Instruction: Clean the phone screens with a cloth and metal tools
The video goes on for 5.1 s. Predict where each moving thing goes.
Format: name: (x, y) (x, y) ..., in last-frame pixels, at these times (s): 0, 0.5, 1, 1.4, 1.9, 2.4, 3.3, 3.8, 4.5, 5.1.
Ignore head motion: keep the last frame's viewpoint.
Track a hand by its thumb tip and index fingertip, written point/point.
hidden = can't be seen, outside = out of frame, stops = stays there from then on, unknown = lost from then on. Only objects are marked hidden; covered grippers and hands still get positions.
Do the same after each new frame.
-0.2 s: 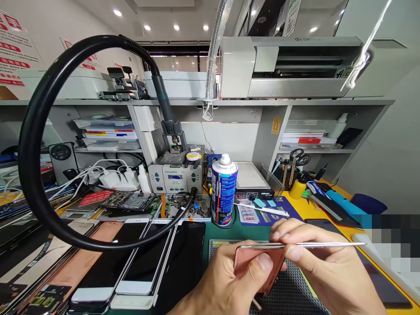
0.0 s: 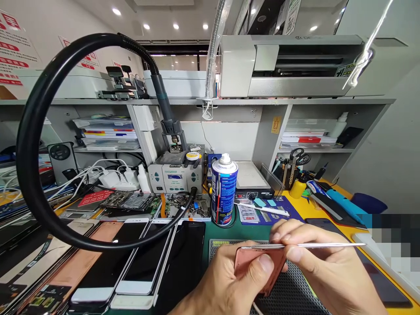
metal tweezers: (307, 246) (309, 248) (327, 267) (324, 260) (322, 259) (322, 260) (327, 260) (327, 261) (327, 260) (321, 256)
left hand: (275, 258)/(293, 271) (275, 258)/(298, 275) (275, 255)/(278, 289) (273, 256)/(287, 288) (275, 261)/(295, 282) (275, 261)/(292, 284) (275, 262)/(275, 291) (275, 266)/(277, 295) (277, 268)/(280, 295) (278, 271)/(283, 298)
right hand: (285, 249)/(286, 247) (286, 252)/(289, 251) (292, 264)/(293, 268) (291, 258)/(298, 258) (290, 257)/(295, 257) (292, 260)/(296, 261) (300, 263)/(303, 265) (302, 265)/(302, 267) (304, 264)/(304, 260) (301, 261)/(302, 260)

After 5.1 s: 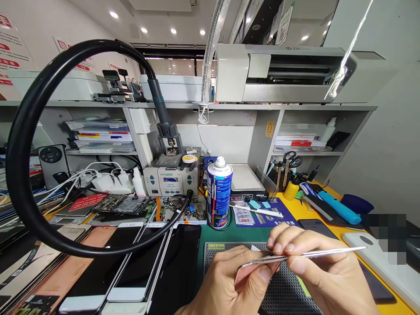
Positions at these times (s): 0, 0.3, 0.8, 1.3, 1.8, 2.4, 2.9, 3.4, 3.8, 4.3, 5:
copper-backed phone screen: (256, 270) (256, 270) (256, 270) (256, 272) (257, 273) (251, 285) (200, 257) (201, 253) (203, 255) (206, 257) (236, 262)
metal tweezers: (308, 255) (311, 257) (311, 257) (312, 258) (311, 258) (350, 225) (300, 279) (289, 272) (291, 273) (293, 275) (300, 271)
left hand: (270, 271)/(274, 297) (271, 271)/(274, 297) (270, 272)/(275, 298) (271, 273)/(277, 294) (272, 273)/(285, 272) (262, 285)/(283, 260) (237, 275)/(250, 239) (245, 278)/(256, 242) (246, 278)/(256, 243) (247, 275)/(254, 239) (247, 269)/(253, 243)
right hand: (291, 260)/(291, 258) (292, 264)/(294, 261) (294, 264)/(294, 263) (294, 264)/(293, 263) (298, 266)/(298, 265) (340, 205)/(339, 231) (280, 313)/(267, 301) (266, 289)/(288, 297) (270, 289)/(288, 297) (273, 287)/(289, 289) (283, 286)/(293, 283)

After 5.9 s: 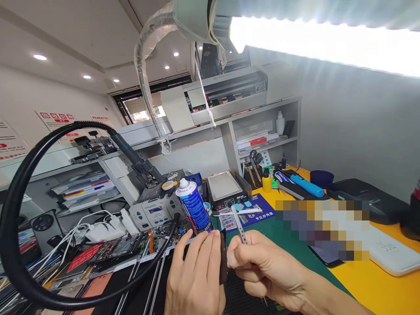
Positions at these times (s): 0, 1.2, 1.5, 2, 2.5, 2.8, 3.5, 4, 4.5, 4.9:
metal tweezers: (246, 249) (245, 242) (244, 242) (243, 242) (244, 243) (243, 244) (243, 243) (244, 242) (246, 238) (247, 236)
left hand: (214, 261)/(221, 238) (220, 253)/(234, 241) (220, 253)/(233, 238) (219, 255)/(231, 239) (220, 255)/(232, 239) (219, 257)/(231, 239) (220, 257)/(228, 239) (220, 256)/(229, 240) stops
right hand: (234, 267)/(244, 260) (225, 254)/(243, 258) (223, 252)/(238, 258) (222, 253)/(237, 260) (220, 258)/(234, 260) (219, 260)/(235, 261) (220, 250)/(233, 259) (223, 254)/(235, 258) (233, 255)/(239, 254) (236, 250)/(242, 251)

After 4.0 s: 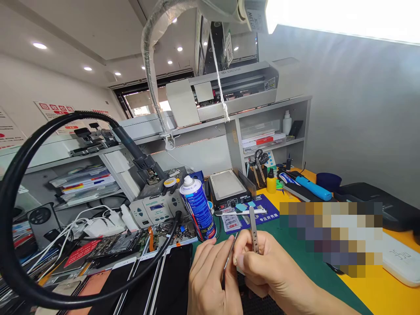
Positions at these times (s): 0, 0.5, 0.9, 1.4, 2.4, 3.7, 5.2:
copper-backed phone screen: (227, 261) (225, 263) (222, 263) (219, 261) (215, 261) (227, 286) (214, 289)
metal tweezers: (256, 247) (257, 242) (257, 240) (260, 237) (266, 236) (255, 245) (252, 234)
left hand: (228, 259)/(237, 243) (226, 260)/(238, 244) (226, 257)/(237, 243) (225, 257)/(237, 243) (221, 254)/(232, 238) (235, 285)/(242, 261) (213, 250)/(230, 252)
right hand: (234, 258)/(245, 263) (243, 260)/(250, 259) (246, 255)/(253, 255) (250, 244)/(257, 245) (257, 231)/(265, 232) (264, 257)/(261, 259) (241, 237)/(240, 239)

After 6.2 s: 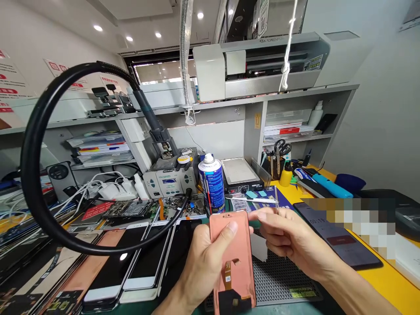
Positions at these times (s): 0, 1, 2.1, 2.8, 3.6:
copper-backed phone screen: (232, 262) hidden (227, 260) (249, 250) (270, 253)
metal tweezers: (278, 219) (279, 233) (311, 196) (291, 220) (287, 214)
right hand: (258, 212)/(252, 220) (259, 227)/(245, 235) (287, 187)/(287, 203) (274, 190)/(263, 196) (270, 192)/(259, 196)

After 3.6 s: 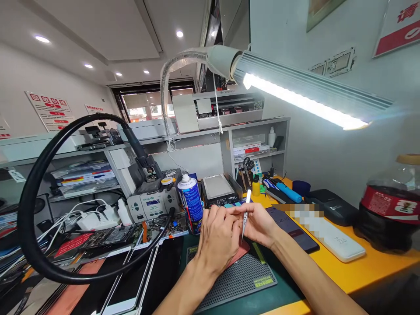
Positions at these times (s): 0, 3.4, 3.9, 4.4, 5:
copper-backed phone screen: (236, 252) (215, 271) (223, 256) (224, 252) (192, 229)
metal tweezers: (245, 216) (245, 207) (268, 230) (254, 223) (239, 216)
left hand: (236, 221)/(239, 221) (175, 307)/(178, 300) (220, 259)/(220, 246) (222, 254)/(221, 242) (188, 220)/(205, 220)
right hand: (233, 200)/(225, 204) (240, 202)/(238, 199) (252, 226)/(250, 222) unknown

